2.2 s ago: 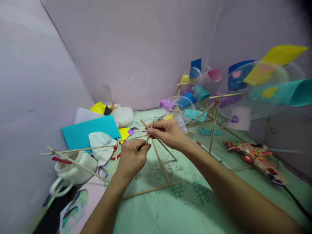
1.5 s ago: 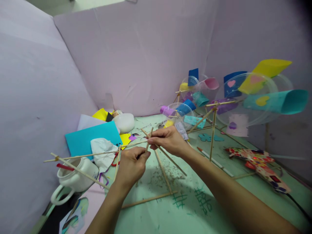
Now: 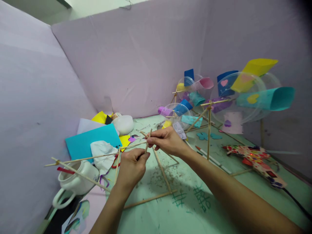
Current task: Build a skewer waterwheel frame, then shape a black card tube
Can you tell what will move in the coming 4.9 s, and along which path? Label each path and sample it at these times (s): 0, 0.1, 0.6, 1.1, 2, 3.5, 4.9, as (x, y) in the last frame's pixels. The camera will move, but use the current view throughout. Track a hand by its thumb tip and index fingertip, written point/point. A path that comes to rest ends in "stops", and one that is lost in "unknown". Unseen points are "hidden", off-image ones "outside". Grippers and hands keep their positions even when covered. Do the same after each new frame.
left hand: (147, 153)/(147, 162) (148, 153)/(147, 162) (141, 128)/(141, 133) (147, 129)/(148, 131) (153, 143)/(154, 149) (146, 136)/(141, 141) (143, 149)/(146, 143)
right hand: (146, 140)/(147, 146) (147, 140)/(148, 146) (147, 140)/(148, 146) (147, 140)/(148, 146) (149, 140)/(149, 145) (150, 134)/(147, 140) (152, 133)/(152, 141)

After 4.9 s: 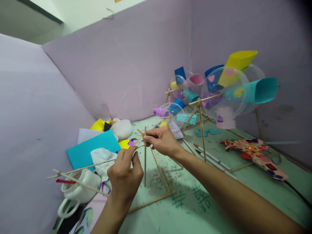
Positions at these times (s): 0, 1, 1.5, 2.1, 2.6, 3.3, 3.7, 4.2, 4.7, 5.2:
left hand: (136, 155)/(138, 149) (141, 145)/(138, 128) (157, 135)/(156, 130) (127, 142)/(126, 144) (145, 144)/(149, 143) (140, 150)/(145, 148) (151, 153)/(152, 146) (155, 134)/(155, 141) (134, 143)/(130, 146) (144, 138)/(145, 143)
right hand: (144, 138)/(146, 145) (143, 139)/(144, 146) (146, 140)/(152, 148) (144, 143)/(144, 147) (145, 141)/(145, 145) (145, 139)/(146, 144) (145, 139)/(146, 145) (151, 141)/(160, 144) (145, 143)/(144, 147) (146, 142)/(143, 146)

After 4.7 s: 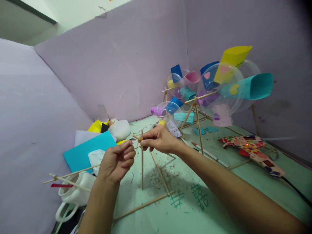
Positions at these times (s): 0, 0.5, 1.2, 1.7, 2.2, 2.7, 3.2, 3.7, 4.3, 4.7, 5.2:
crossed pair of wooden skewers bound with a rubber band: (142, 147) (144, 142) (142, 145) (143, 146) (143, 146) (143, 146) (144, 144) (142, 142) (143, 138) (142, 147) (141, 146)
left hand: (130, 143)/(126, 147) (140, 138)/(141, 143) (135, 151)/(136, 141) (130, 154)/(137, 142) (132, 157)/(137, 141) (134, 153)/(137, 139) (139, 152)/(144, 149) (140, 138)/(140, 130) (146, 141)/(147, 145) (137, 148)/(137, 150) (121, 152)/(124, 136)

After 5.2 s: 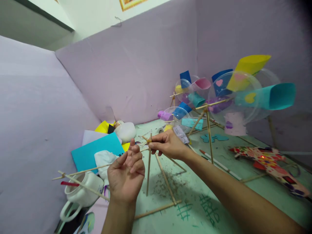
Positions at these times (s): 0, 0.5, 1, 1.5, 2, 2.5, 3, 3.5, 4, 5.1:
crossed pair of wooden skewers bound with a rubber band: (150, 151) (150, 153) (150, 153) (150, 151) (150, 145) (151, 149) (151, 149) (151, 150) (152, 150) (157, 137)
left hand: (130, 155)/(133, 139) (133, 153)/(128, 139) (127, 154)/(126, 138) (145, 126)/(131, 113) (151, 153)/(150, 143) (147, 156)/(150, 142) (143, 156)/(148, 142) (143, 157)/(145, 140) (146, 151)/(151, 147) (154, 148)/(161, 135)
right hand: (149, 146)/(149, 150) (149, 146)/(148, 150) (149, 146)/(148, 151) (149, 145)/(149, 151) (149, 145)/(147, 149) (149, 145)/(149, 150) (148, 146)/(148, 150) (148, 145)/(147, 148) (149, 146)/(149, 150) (156, 141)/(158, 148)

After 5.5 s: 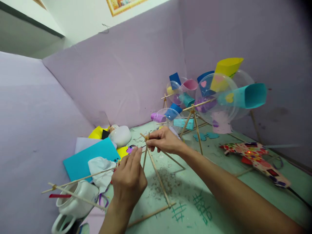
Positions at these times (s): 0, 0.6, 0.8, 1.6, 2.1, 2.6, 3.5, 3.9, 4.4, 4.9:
crossed pair of wooden skewers bound with a rubber band: (147, 147) (142, 152) (140, 152) (141, 147) (142, 150) (140, 150) (136, 148) (139, 148) (142, 151) (139, 154)
left hand: (136, 164)/(144, 149) (146, 160)/(149, 166) (144, 159)/(147, 166) (141, 144)/(142, 137) (143, 145)/(145, 140) (141, 144)/(142, 141) (135, 142)/(135, 140) (138, 145)/(141, 146) (144, 149)/(146, 142) (141, 149)/(145, 149)
right hand: (146, 144)/(146, 148) (139, 149)/(137, 148) (137, 146)/(135, 144) (142, 137)/(143, 137) (142, 140)/(138, 142) (141, 141)/(142, 145) (137, 154)/(140, 151) (147, 130)/(140, 136) (146, 149)/(139, 148) (138, 152)/(134, 155)

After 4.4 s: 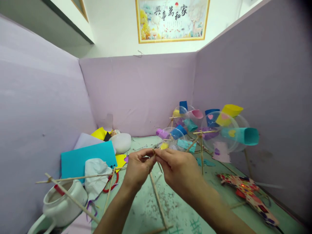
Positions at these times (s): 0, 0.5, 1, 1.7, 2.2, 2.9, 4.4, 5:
crossed pair of wooden skewers bound with a rubber band: (157, 159) (155, 162) (149, 160) (153, 154) (148, 154) (154, 153) (149, 155) (148, 159)
left hand: (161, 157)/(161, 152) (156, 157)/(160, 158) (153, 153)/(155, 154) (150, 154)/(155, 151) (150, 154)/(155, 151) (155, 157)/(161, 152) (150, 150)/(147, 149) (144, 149)/(145, 148)
right hand: (161, 158)/(153, 156) (155, 159)/(151, 161) (158, 161)/(150, 153) (161, 153)/(156, 153) unknown

